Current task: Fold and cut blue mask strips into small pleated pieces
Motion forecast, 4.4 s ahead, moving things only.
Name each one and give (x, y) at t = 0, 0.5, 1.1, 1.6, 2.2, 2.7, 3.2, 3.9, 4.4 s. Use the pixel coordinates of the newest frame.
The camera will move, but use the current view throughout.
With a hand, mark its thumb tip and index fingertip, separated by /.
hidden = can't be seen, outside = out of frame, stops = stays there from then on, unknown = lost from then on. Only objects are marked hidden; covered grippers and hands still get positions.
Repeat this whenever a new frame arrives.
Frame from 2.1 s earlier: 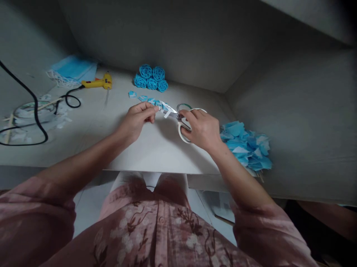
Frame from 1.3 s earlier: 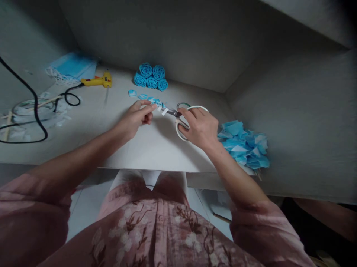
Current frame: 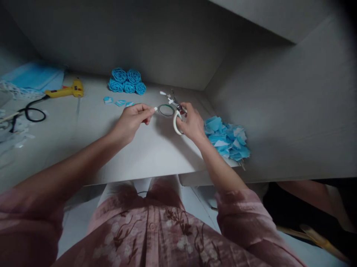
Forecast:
white-handled scissors: (177, 110) (169, 111) (163, 112) (165, 114) (176, 114) (180, 110) (176, 118) stops
left hand: (156, 108)/(151, 116) (160, 111)/(158, 114) (159, 107)/(152, 116) (159, 111)/(157, 117) (142, 112)/(142, 111) (158, 122)/(161, 124) (167, 122)/(171, 121) (159, 141)/(162, 143) (111, 97)/(112, 89)
right hand: (175, 116)/(178, 106) (168, 118)/(168, 107) (164, 118)/(163, 107) (166, 120)/(164, 109) (175, 119)/(177, 113) (177, 114)/(181, 108) (177, 120)/(180, 115) (175, 117)/(172, 120) (149, 113)/(145, 104)

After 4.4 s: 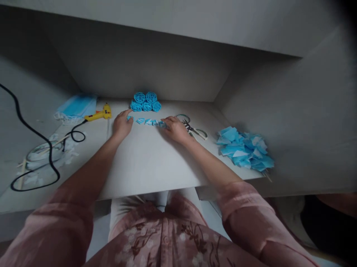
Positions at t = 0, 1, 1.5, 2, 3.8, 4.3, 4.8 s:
small folded blue piece: (129, 118) (130, 120) (135, 120) (134, 118) hidden (137, 119) (137, 119)
small folded blue piece: (155, 122) (146, 121) (143, 119) (144, 117) (157, 118) stops
right hand: (164, 128)/(160, 120) (146, 125)/(143, 117) (145, 124)/(138, 113) (148, 116)/(146, 109) (163, 136)/(155, 129) (227, 133)/(224, 121) (250, 106)/(248, 99)

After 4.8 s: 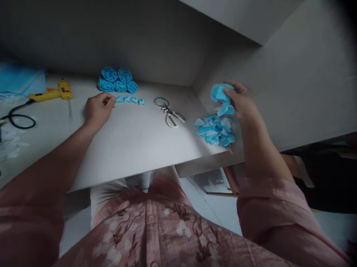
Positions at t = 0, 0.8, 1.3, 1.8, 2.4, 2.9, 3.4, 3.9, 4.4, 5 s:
rectangular blue mask piece: (222, 94) (134, 139) (136, 141) (144, 145) (147, 109) (139, 114) (146, 113) (138, 110) (142, 112) (140, 116)
bunch of blue mask pieces: (224, 104) (129, 140) stops
left hand: (113, 99)/(115, 101) (134, 108)/(134, 116) (137, 134)/(145, 115) (140, 140)/(152, 121) (143, 121)/(146, 114) (143, 111)/(139, 116) (143, 116)/(140, 118) (134, 106)/(132, 109) (141, 112)/(141, 107) (147, 118)/(145, 115)
right hand: (223, 88)/(221, 82) (145, 125)/(143, 127) (144, 136)/(149, 134) (145, 140)/(146, 138) (152, 107)/(156, 114) (148, 105)/(145, 114) (149, 106)/(153, 111) (153, 102)/(154, 115) (144, 109)/(150, 117) (142, 115)/(146, 120)

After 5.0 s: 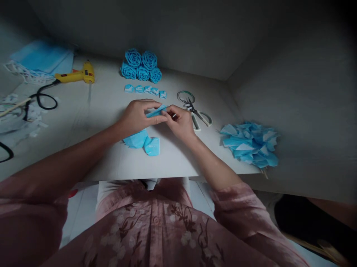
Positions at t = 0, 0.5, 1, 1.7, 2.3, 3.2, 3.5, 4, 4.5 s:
rectangular blue mask piece: (157, 112) (151, 112) (153, 113) (155, 114) (159, 111) (159, 112) (164, 108) (165, 104) (166, 103)
left hand: (165, 116)/(163, 111) (156, 101)/(150, 107) unknown
right hand: (160, 111)/(163, 118) (161, 108)/(164, 117) (170, 100)/(165, 98) (162, 111)/(158, 104) (163, 107)/(162, 103) (161, 107)/(162, 112) (167, 101)/(167, 108) (175, 97)/(175, 104) (175, 97)/(174, 103)

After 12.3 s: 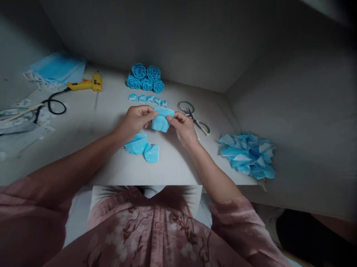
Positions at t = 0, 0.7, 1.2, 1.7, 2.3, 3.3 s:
rectangular blue mask piece: (162, 119) (164, 118) (164, 112) (162, 117) (159, 111) (161, 111)
left hand: (162, 114)/(154, 119) (165, 112)/(159, 117) (161, 100)/(164, 116) (161, 116)/(162, 99) (162, 114)/(160, 114) (164, 109)/(163, 115)
right hand: (165, 115)/(168, 119) (168, 114)/(169, 117) (165, 119)/(162, 119) (171, 110)/(167, 115) (175, 112)/(172, 106) (168, 115)/(170, 119)

